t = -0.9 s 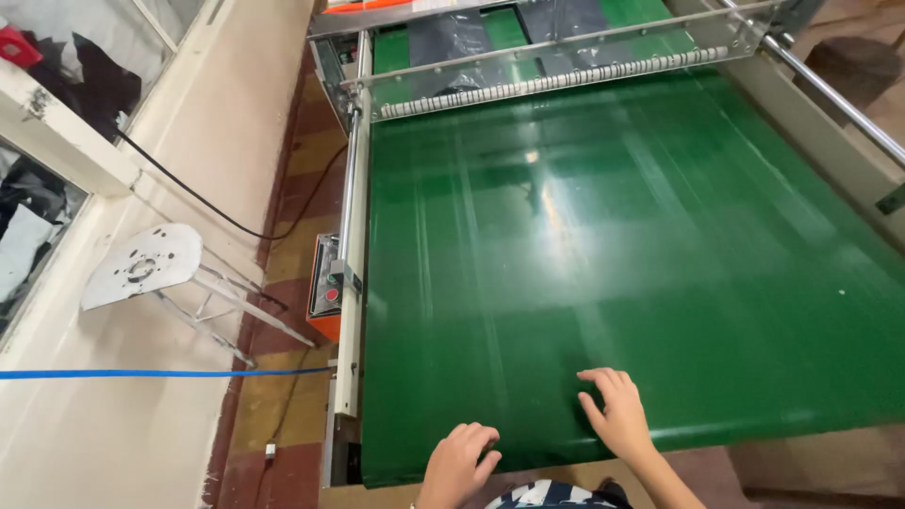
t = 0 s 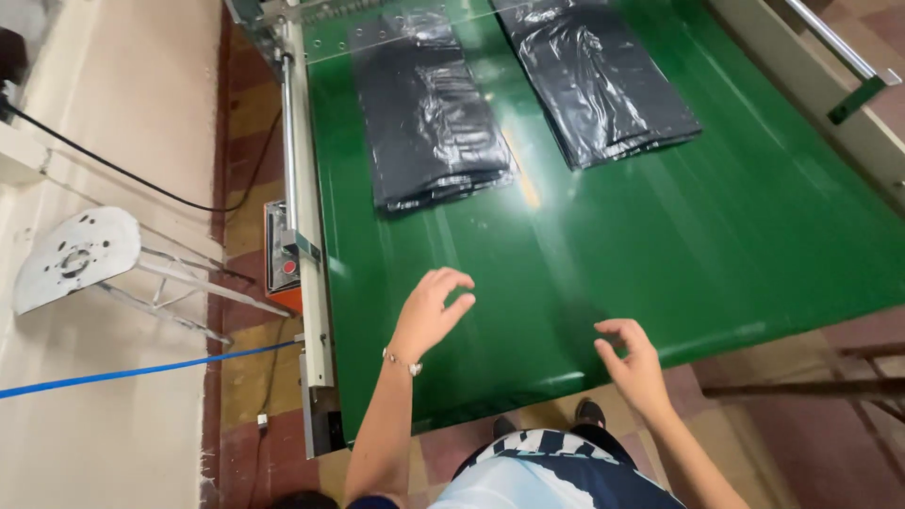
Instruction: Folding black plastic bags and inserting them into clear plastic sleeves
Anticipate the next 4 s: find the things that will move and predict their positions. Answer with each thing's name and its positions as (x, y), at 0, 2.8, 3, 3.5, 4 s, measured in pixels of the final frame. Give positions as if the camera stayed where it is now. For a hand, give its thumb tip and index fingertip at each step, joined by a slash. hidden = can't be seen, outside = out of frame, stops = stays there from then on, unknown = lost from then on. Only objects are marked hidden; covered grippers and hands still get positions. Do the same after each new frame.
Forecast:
black plastic bag stack: (428, 110) (535, 266) (510, 246) (487, 235) (495, 218)
left hand: (471, 299)/(472, 290) (529, 358)/(527, 348) (496, 281)/(488, 272) (421, 275)/(405, 269) (469, 362)/(459, 372)
right hand: (600, 342)/(598, 331) (648, 298)/(625, 289) (608, 272)/(610, 268) (549, 242)/(553, 235) (589, 290)/(597, 265)

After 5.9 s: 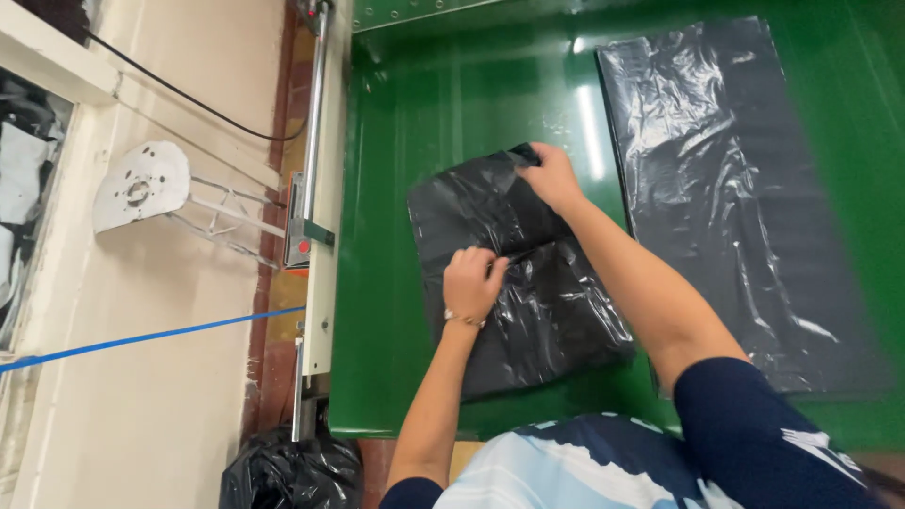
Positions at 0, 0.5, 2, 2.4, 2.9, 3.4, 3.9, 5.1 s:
black plastic bag stack: (516, 269) (516, 319) (545, 327) (537, 323) (551, 337) (551, 357) (544, 353) (544, 353)
black plastic bag stack: (728, 205) (728, 205) (728, 205) (728, 205) (728, 205) (728, 205) (713, 211) (735, 224)
left hand: (505, 261)/(495, 263) (420, 290)/(420, 287) (515, 347)/(499, 308) (488, 410)/(482, 385) (480, 303)/(508, 325) (550, 329)/(541, 304) (764, 371)/(762, 360) (788, 409)/(773, 362)
right hand: (518, 171)/(520, 159) (598, 339)/(587, 339) (511, 330)/(509, 297) (537, 379)/(530, 339) (564, 394)/(555, 387) (742, 392)/(736, 382) (806, 318)/(871, 321) (816, 320)/(831, 306)

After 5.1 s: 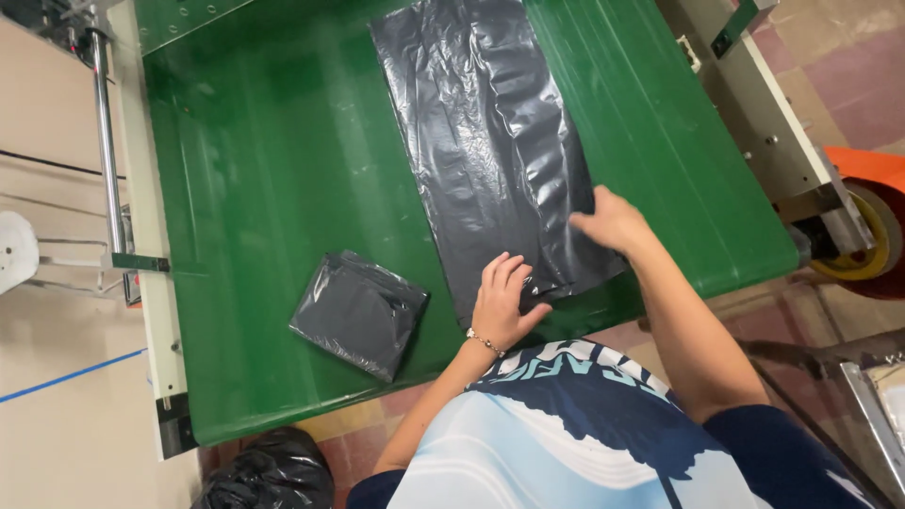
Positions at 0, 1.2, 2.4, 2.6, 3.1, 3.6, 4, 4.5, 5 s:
black plastic bag stack: (498, 156) (504, 166) (518, 205) (521, 208) (539, 206) (529, 203) (534, 203) (567, 224) (567, 243)
left hand: (550, 305)/(529, 269) (438, 187)/(430, 181) (417, 192)/(420, 193) (421, 193)/(416, 196) (518, 215)/(497, 179) (505, 295)/(490, 258) (521, 293)/(514, 296) (513, 201)/(508, 218) (545, 239)/(542, 227)
right hand: (568, 222)/(588, 207) (534, 102)/(571, 81) (597, 211)/(597, 210) (614, 214)/(603, 218) (491, 202)/(494, 169) (525, 256)/(518, 210) (529, 294)/(513, 255) (618, 246)/(606, 250) (619, 245)/(618, 193)

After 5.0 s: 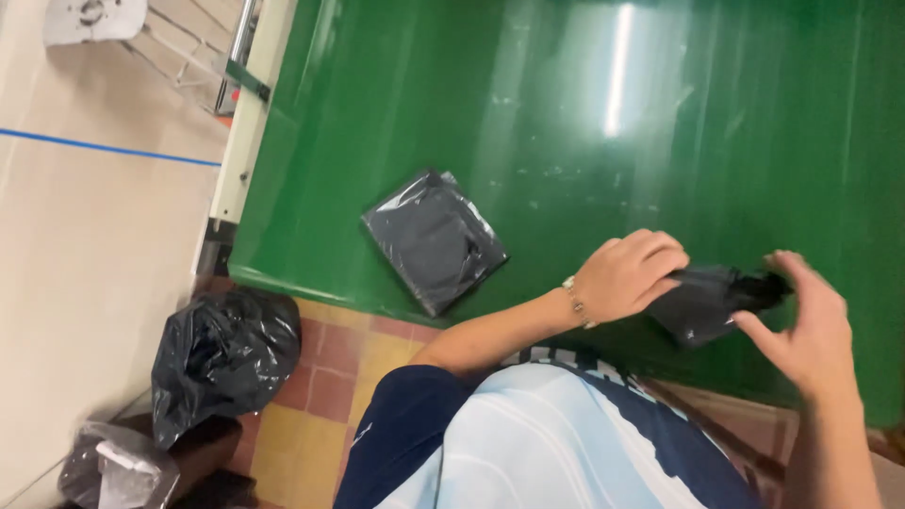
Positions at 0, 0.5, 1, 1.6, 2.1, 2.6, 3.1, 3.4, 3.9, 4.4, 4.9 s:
black plastic bag stack: (714, 301) (430, 274) (442, 242) (445, 237) (431, 229) (466, 256) (452, 249) (444, 244) (429, 237) (429, 237) (432, 244)
clear plastic sleeve: hidden hidden hidden hidden hidden outside outside outside outside (395, 359) (264, 232)
left hand: (672, 277)/(676, 264) (395, 225)/(381, 205) (407, 192)/(396, 182) (423, 215)/(409, 171) (419, 191)/(408, 182) (510, 260)/(509, 228) (705, 470)/(711, 446) (703, 451)/(713, 435) outside (414, 290)/(419, 289) (310, 174)/(310, 172)
right hand: (732, 320)/(765, 271) (454, 284)/(457, 259) (472, 237)/(463, 218) (402, 304)/(387, 274) (378, 307)/(380, 283) outside/(763, 496) outside outside outside (531, 300)/(524, 283) (443, 256)/(489, 237)

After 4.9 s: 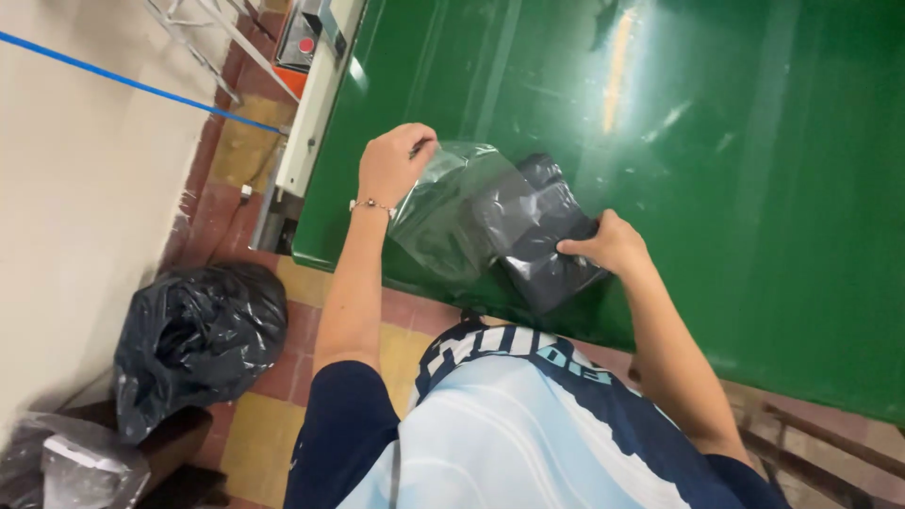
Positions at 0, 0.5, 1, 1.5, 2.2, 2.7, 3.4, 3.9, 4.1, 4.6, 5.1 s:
black plastic bag stack: (543, 233) (544, 233) (597, 252) (587, 248) (586, 254) (586, 255) (632, 283) (611, 286) (576, 277) (527, 256) (573, 265)
clear plastic sleeve: (455, 209) (433, 148) (431, 123) (432, 138) (428, 155) (445, 151) (565, 119) (536, 133) (542, 126) (545, 116) (562, 114)
left hand: (434, 145)/(433, 142) (431, 99)/(425, 76) (471, 207)/(457, 198) (499, 158)/(514, 152) (499, 153)/(493, 154) (477, 130)/(476, 137) (501, 174)/(497, 181) (516, 213)/(506, 204) (518, 189)/(510, 190) (532, 186)/(528, 182) (517, 167)/(510, 163)
right hand: (557, 248)/(598, 231) (553, 242)/(583, 244) (618, 269)/(615, 269) (595, 266)/(604, 261) (596, 270)/(603, 261) (598, 274)/(604, 263) (638, 302)/(647, 280) (624, 303)/(635, 292) (591, 292)/(601, 274) (542, 264)/(552, 231) (592, 265)/(602, 251)

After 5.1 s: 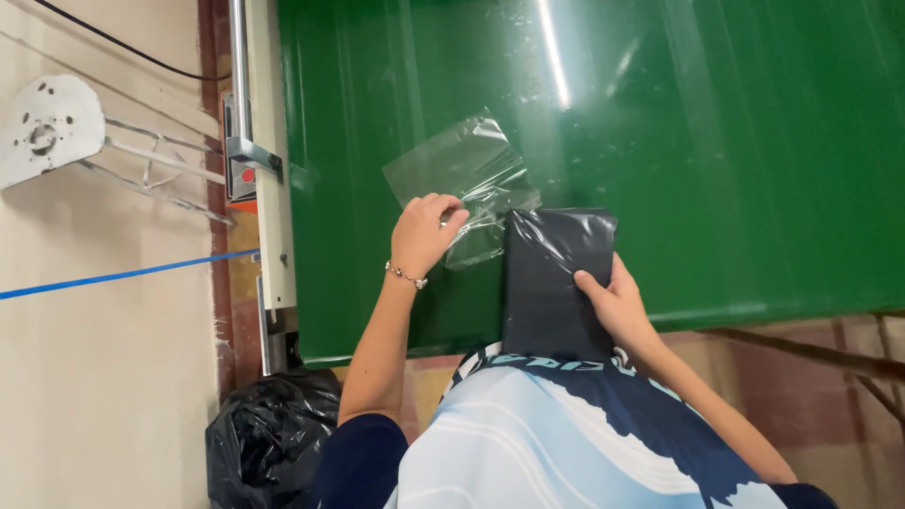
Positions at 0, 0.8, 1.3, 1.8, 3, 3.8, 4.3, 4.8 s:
black plastic bag stack: (557, 283) (508, 289) (508, 299) (506, 274) (574, 301) outside outside outside
clear plastic sleeve: (461, 184) (456, 182) (461, 182) (476, 188) (571, 288) outside outside hidden
left hand: (466, 216)/(459, 213) (509, 215)/(513, 210) (550, 218)/(551, 217) (445, 264)/(439, 261) (524, 356)/(521, 377) outside outside outside
right hand: (576, 274)/(581, 256) (513, 283)/(528, 242) (507, 274)/(520, 267) (542, 230)/(553, 217) (653, 326)/(659, 319) outside outside unknown

